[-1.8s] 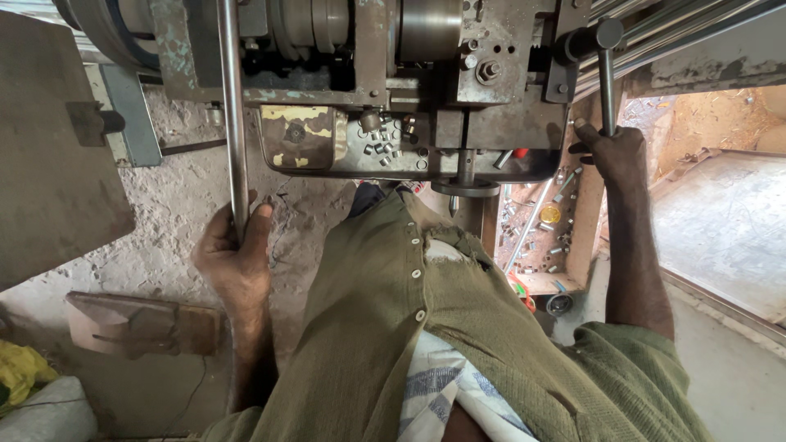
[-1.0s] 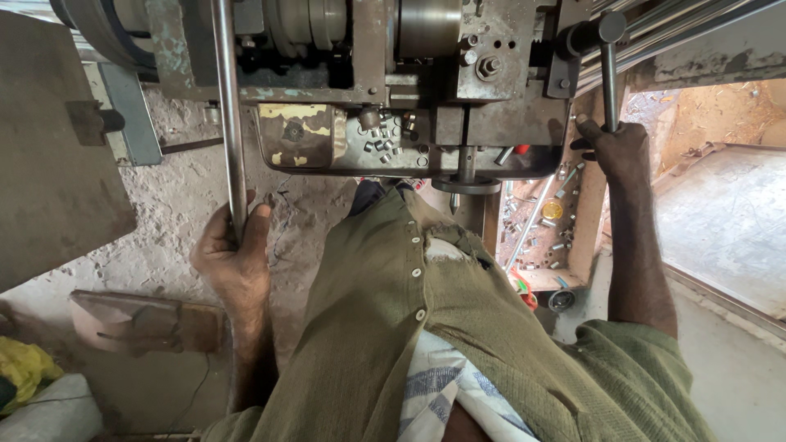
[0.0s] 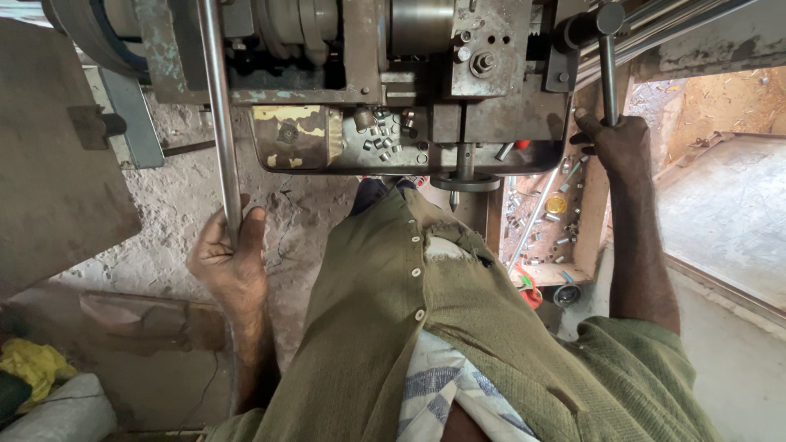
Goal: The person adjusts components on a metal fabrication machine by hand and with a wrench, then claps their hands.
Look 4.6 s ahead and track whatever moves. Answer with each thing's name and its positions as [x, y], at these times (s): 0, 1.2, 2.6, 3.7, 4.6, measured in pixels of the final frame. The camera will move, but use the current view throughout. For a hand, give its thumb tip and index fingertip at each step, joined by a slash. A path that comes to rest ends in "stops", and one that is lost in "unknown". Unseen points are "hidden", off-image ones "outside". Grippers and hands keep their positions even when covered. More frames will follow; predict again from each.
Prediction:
long shiny steel lever: [221, 110] [218, 109] [210, 108] [203, 75] [207, 63]
right hand: [581, 114]/[588, 131] [579, 116]/[589, 133] [576, 119]/[582, 129] [574, 118]/[583, 134] [595, 106]/[586, 120]

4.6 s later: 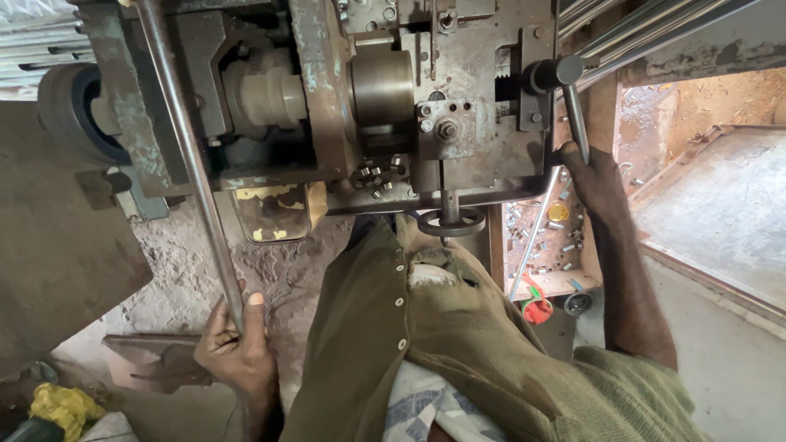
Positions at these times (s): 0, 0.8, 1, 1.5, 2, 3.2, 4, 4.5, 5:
long shiny steel lever: [192, 157] [213, 178] [221, 189] [226, 202] [211, 179] [184, 145] [113, 183] [65, 206] [77, 197]
black lever with round hub: [577, 126] [573, 135] [574, 135] [575, 137] [573, 131] [566, 154] [529, 196] stops
round metal handwheel: [451, 222] [451, 222] [451, 222] [451, 222] [451, 222] [451, 222] [451, 222] [406, 235] [424, 238]
left hand: [255, 298]/[243, 284] [257, 282]/[251, 269] [260, 279]/[252, 262] [261, 273]/[252, 253] [251, 282]/[239, 259] [254, 313]/[237, 271] [132, 322]/[103, 314] outside outside
right hand: [566, 147]/[562, 157] [556, 149]/[564, 163] [558, 147]/[565, 159] [563, 145]/[573, 158] [565, 143]/[586, 154] [556, 148]/[582, 168] [462, 209]/[478, 193] [415, 258]/[414, 247] [398, 240]/[396, 238]

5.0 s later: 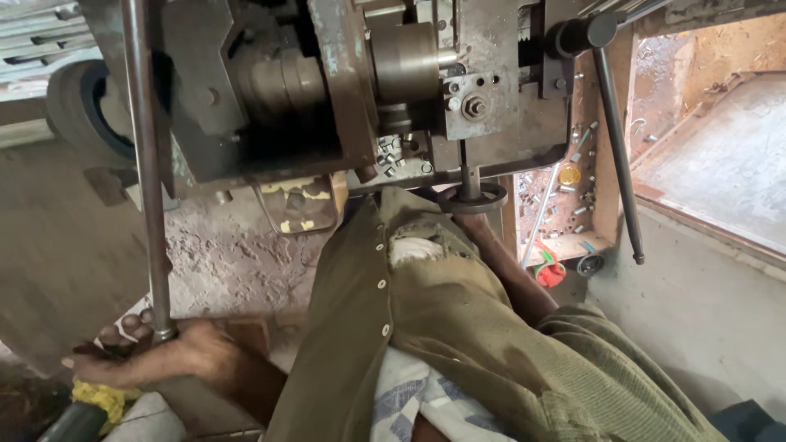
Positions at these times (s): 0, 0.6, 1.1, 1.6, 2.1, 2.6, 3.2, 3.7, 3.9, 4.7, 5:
long shiny steel lever: [147, 166] [151, 171] [141, 173] [137, 173] [132, 175] [138, 174] [133, 173] stops
round metal handwheel: [472, 198] [488, 202] stops
left hand: [77, 368]/[83, 341] [63, 364]/[86, 346] [56, 362]/[60, 343] [56, 361]/[60, 343] [53, 359]/[67, 344] [57, 357]/[73, 341] [59, 356]/[61, 336] [57, 358]/[60, 338] stops
right hand: [445, 201]/[442, 199] [437, 207]/[437, 202] [501, 218]/[493, 222] [455, 228]/[452, 231] [509, 218]/[503, 225] [471, 204]/[465, 200] [466, 227]/[454, 229] [509, 209]/[482, 217] [511, 209]/[488, 220] [518, 209]/[495, 219] [521, 205]/[501, 206]

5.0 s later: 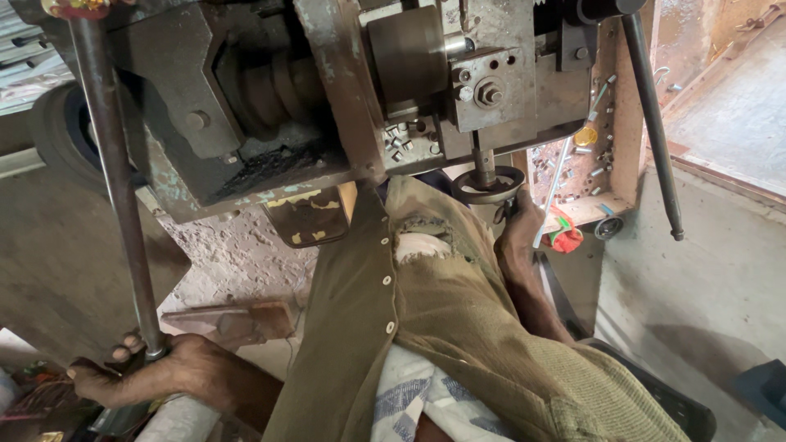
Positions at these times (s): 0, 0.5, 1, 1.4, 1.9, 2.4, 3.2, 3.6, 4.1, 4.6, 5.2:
long shiny steel lever: [119, 184] [117, 184] [121, 185] [115, 184] [140, 183] [152, 186] [128, 185] stops
left hand: [77, 377]/[78, 358] [76, 379]/[77, 358] [76, 377]/[78, 358] [72, 378]/[74, 354] [156, 335]/[116, 359] [162, 329]/[122, 365] [76, 375]/[72, 352] [78, 375]/[74, 353] [78, 375]/[74, 353] [77, 375]/[67, 357] [80, 380]/[80, 356]
right hand: [525, 187]/[505, 189] [528, 182]/[508, 189] [449, 206]/[448, 205] [468, 212]/[465, 225] [497, 194]/[504, 184] [478, 189]/[480, 181] [481, 212]/[471, 217] [526, 194]/[498, 194] [543, 197]/[498, 207] [552, 190]/[506, 206] [452, 206]/[455, 200]

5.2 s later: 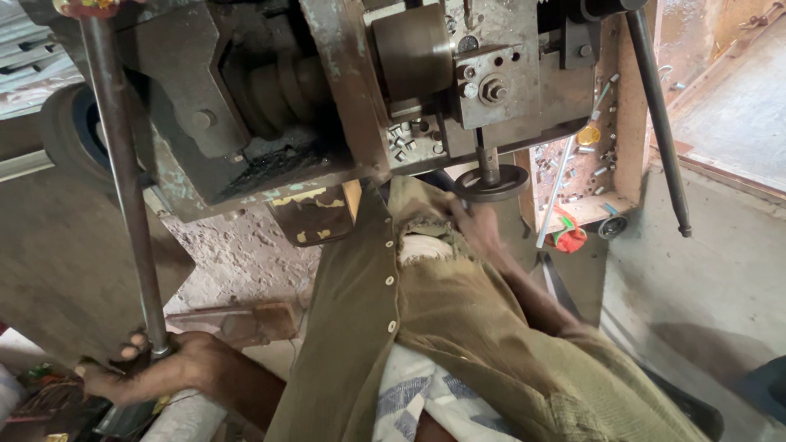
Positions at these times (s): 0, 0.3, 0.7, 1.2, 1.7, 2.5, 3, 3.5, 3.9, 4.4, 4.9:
left hand: [85, 375]/[85, 352] [80, 377]/[81, 353] [98, 373]/[98, 354] [77, 371]/[72, 342] [75, 375]/[69, 348] [71, 376]/[65, 349] [77, 374]/[77, 343] [82, 374]/[68, 352] [120, 354]/[87, 361] [93, 375]/[83, 353] [96, 371]/[86, 358]
right hand: [455, 203]/[458, 198] [511, 196]/[504, 198] [485, 185]/[486, 173] [501, 194]/[493, 192] [506, 188]/[488, 204] [539, 185]/[505, 211] [549, 183]/[515, 209] [554, 178]/[516, 204] [548, 176]/[515, 204] [507, 199]/[498, 199] [466, 193]/[470, 184]

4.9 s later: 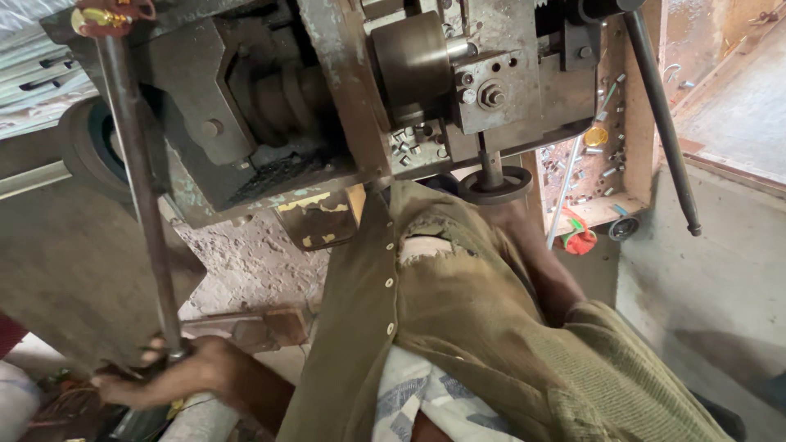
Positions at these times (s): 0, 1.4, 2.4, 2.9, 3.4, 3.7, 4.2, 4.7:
long shiny steel lever: [142, 194] [137, 201] [135, 202] [129, 203] [129, 203] [137, 200] stops
left hand: [112, 380]/[103, 366] [92, 381]/[94, 359] [95, 383]/[103, 363] [85, 382]/[96, 364] [92, 385]/[92, 355] [96, 382]/[98, 357] [106, 389]/[104, 366] [83, 387]/[81, 359]
right hand: [472, 199]/[475, 189] [536, 179]/[520, 189] [564, 171]/[507, 179] [560, 169]/[507, 183] [554, 170]/[505, 186] [465, 199]/[464, 196] [475, 200]/[473, 194] [489, 214]/[487, 199]

